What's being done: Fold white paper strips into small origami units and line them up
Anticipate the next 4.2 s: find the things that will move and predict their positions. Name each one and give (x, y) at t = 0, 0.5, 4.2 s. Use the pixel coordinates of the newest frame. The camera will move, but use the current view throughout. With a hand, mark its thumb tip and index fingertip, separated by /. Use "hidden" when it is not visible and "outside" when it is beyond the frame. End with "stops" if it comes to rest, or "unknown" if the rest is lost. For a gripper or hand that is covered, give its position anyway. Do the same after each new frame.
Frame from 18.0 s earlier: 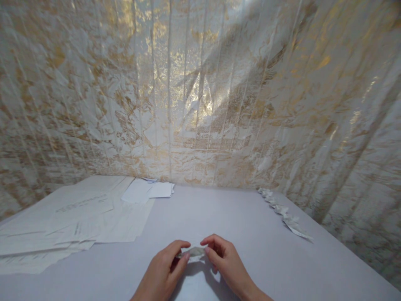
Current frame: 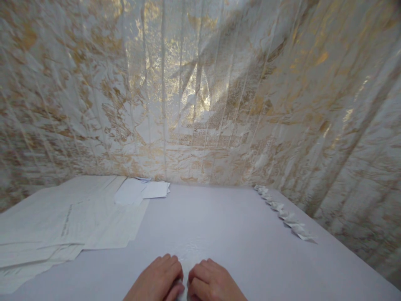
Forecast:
right hand: (183, 289)/(191, 294) outside (183, 283)/(184, 276)

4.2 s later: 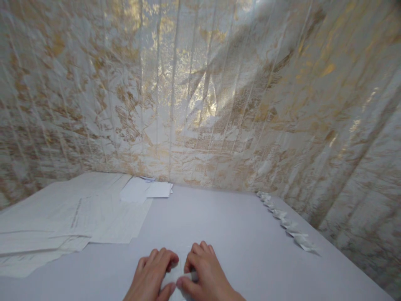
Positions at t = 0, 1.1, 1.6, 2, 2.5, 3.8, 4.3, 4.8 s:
white printed paper piece: (179, 276) (183, 277) (184, 271) (185, 263) (186, 262) (190, 264) (187, 270) (189, 270)
right hand: (181, 284)/(183, 276) (179, 285)/(187, 278) (195, 278)/(190, 274) (196, 265)/(198, 269) (195, 264)/(196, 265) (207, 267)/(195, 263) (192, 271)/(188, 265) (192, 266)/(179, 257)

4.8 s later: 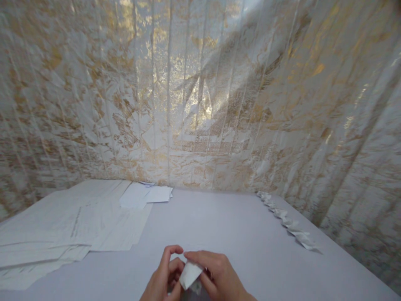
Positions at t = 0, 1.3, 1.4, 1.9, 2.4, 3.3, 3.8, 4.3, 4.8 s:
white printed paper piece: (191, 275) (189, 274) (187, 273) (187, 272) (191, 287) (187, 280) (189, 280) (189, 280) (192, 274)
left hand: (188, 271)/(184, 257) (189, 265)/(178, 285) (188, 264)/(178, 283) (188, 269)/(180, 287) (189, 273)/(190, 274) (190, 277)/(191, 283) (190, 271)/(179, 288) unknown
right hand: (194, 271)/(181, 262) (193, 271)/(191, 259) (187, 286)/(186, 268) (188, 289)/(187, 282) (196, 278)/(191, 288) (197, 274)/(192, 277) (187, 276)/(190, 271) (189, 270)/(192, 274) (196, 261)/(200, 271)

